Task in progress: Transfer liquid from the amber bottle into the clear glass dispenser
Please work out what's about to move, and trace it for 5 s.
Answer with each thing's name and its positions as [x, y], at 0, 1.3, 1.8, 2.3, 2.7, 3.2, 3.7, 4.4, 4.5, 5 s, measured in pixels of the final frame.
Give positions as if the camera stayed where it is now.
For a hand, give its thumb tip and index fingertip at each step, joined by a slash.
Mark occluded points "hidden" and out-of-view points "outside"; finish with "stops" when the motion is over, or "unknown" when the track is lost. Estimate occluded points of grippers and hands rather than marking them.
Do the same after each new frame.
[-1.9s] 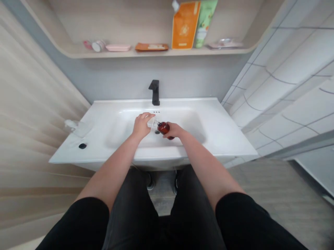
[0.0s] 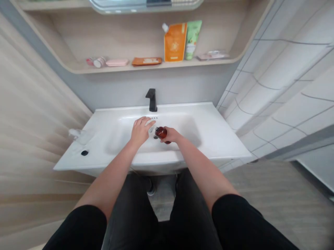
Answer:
amber bottle: [163, 134] [163, 128] [164, 126] [164, 126] [164, 126] [164, 126] [164, 127] [191, 120] [202, 122] [226, 127]
clear glass dispenser bottle: [151, 128] [156, 116] [162, 113] [167, 111] [168, 111] [168, 111] [151, 118] [142, 131] [144, 132] [145, 133]
left hand: [147, 131]/[156, 122] [153, 119]/[165, 116] [160, 116]/[170, 116] [165, 117]/[173, 118] [165, 119]/[174, 119] [166, 121]/[174, 121] [150, 124]/[149, 112] [149, 136]/[141, 126] stops
right hand: [161, 142]/[161, 131] [159, 136]/[161, 125] [159, 134]/[163, 122] [159, 133]/[163, 122] [159, 133]/[163, 121] [159, 133]/[163, 121] [160, 135]/[162, 123] [182, 125]/[190, 116] [194, 126]/[202, 117] [217, 130]/[228, 122]

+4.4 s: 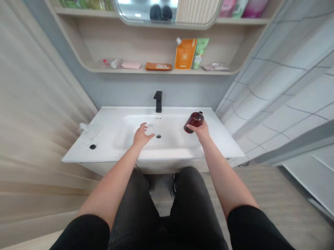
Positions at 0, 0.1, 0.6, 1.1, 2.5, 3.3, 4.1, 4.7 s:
amber bottle: [194, 122] [204, 124] [224, 130] stops
clear glass dispenser bottle: [148, 130] [150, 131] [151, 131] [166, 138] [167, 141] [168, 140] [165, 142] [165, 142]
left hand: [154, 135]/[147, 124] [155, 136]/[148, 125] [154, 137]/[149, 126] [168, 143]/[159, 131] unknown
right hand: [186, 125]/[193, 118] [196, 127]/[203, 120] [216, 132]/[226, 125] [182, 147]/[183, 133] [164, 148]/[168, 137] [166, 146]/[167, 132] [165, 147]/[162, 132] [165, 147]/[162, 133]

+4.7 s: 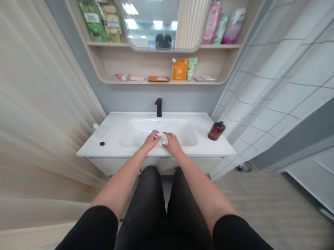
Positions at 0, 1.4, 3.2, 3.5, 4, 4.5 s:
clear glass dispenser bottle: [164, 140] [165, 141] [89, 142] [91, 142] [94, 141] [94, 141]
white pump head with tube: [160, 136] [162, 138] [83, 137] [86, 136] stops
small black bottle cap: [102, 143] [102, 143] [102, 143] [102, 143] [126, 143] [146, 142]
left hand: [161, 139]/[160, 135] [161, 138]/[160, 138] [92, 138]/[84, 141] [92, 139]/[80, 140] [106, 144]/[104, 139] [146, 143]/[148, 141]
right hand: [164, 145]/[162, 133] [164, 145]/[163, 133] [163, 140]/[162, 140] stops

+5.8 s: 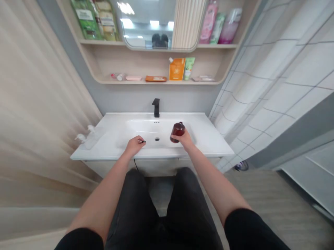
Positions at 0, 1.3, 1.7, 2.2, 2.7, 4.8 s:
amber bottle: [177, 132] [166, 141] [165, 141] [165, 141] [165, 142] [100, 137]
small black bottle cap: [142, 142] [164, 131] [164, 131] [165, 130] [165, 132] [94, 128]
left hand: [145, 143]/[143, 142] [166, 132]/[168, 129] [168, 134]/[166, 129] [165, 133]/[166, 126] [167, 134]/[166, 126] [91, 142]/[75, 137]
right hand: [172, 135]/[177, 128] [162, 146]/[163, 135] [161, 147]/[162, 135] [161, 147]/[162, 135] [161, 147]/[161, 135] [164, 141]/[162, 138]

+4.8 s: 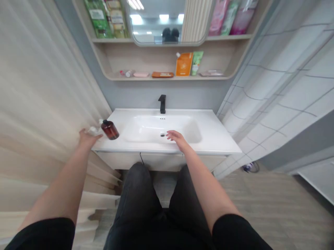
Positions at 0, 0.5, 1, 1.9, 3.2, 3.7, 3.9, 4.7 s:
clear glass dispenser bottle: [97, 135] [120, 143] [172, 170] [168, 173] [168, 176] [186, 151] [205, 141] [215, 134]
white pump head with tube: [92, 130] [115, 140] [169, 164] [167, 169] [164, 172] [96, 145] [88, 145] hidden
left hand: [102, 135]/[89, 129] [123, 146]/[113, 140] [167, 164]/[170, 155] [164, 166]/[166, 157] [165, 171]/[168, 163] [101, 145]/[95, 146] [95, 146]/[88, 147] [113, 127]/[102, 124]
right hand: [169, 136]/[167, 133] [163, 142]/[164, 135] [165, 181]/[167, 156] [159, 186]/[163, 159] [160, 189]/[162, 161] [181, 155]/[189, 146] [202, 139]/[213, 137] [212, 131]/[226, 129]

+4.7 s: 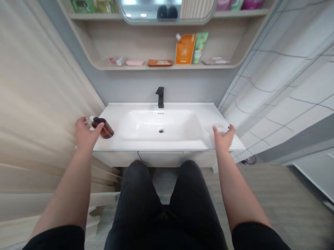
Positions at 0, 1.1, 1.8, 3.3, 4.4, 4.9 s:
amber bottle: [104, 128] [174, 176] [171, 180] [182, 168] [179, 143] [173, 147]
small black bottle cap: [96, 120] [178, 183] [171, 186] [122, 149] [104, 136] [109, 134]
left hand: [105, 126]/[92, 122] [176, 172]/[179, 165] [178, 176]/[178, 165] [125, 149]/[119, 146] [107, 139]/[103, 138] [142, 147]/[138, 139]
right hand: [214, 126]/[229, 125] [164, 192]/[170, 152] [159, 192]/[167, 158] [171, 179]/[182, 150] [170, 150]/[180, 133] [163, 156]/[174, 134]

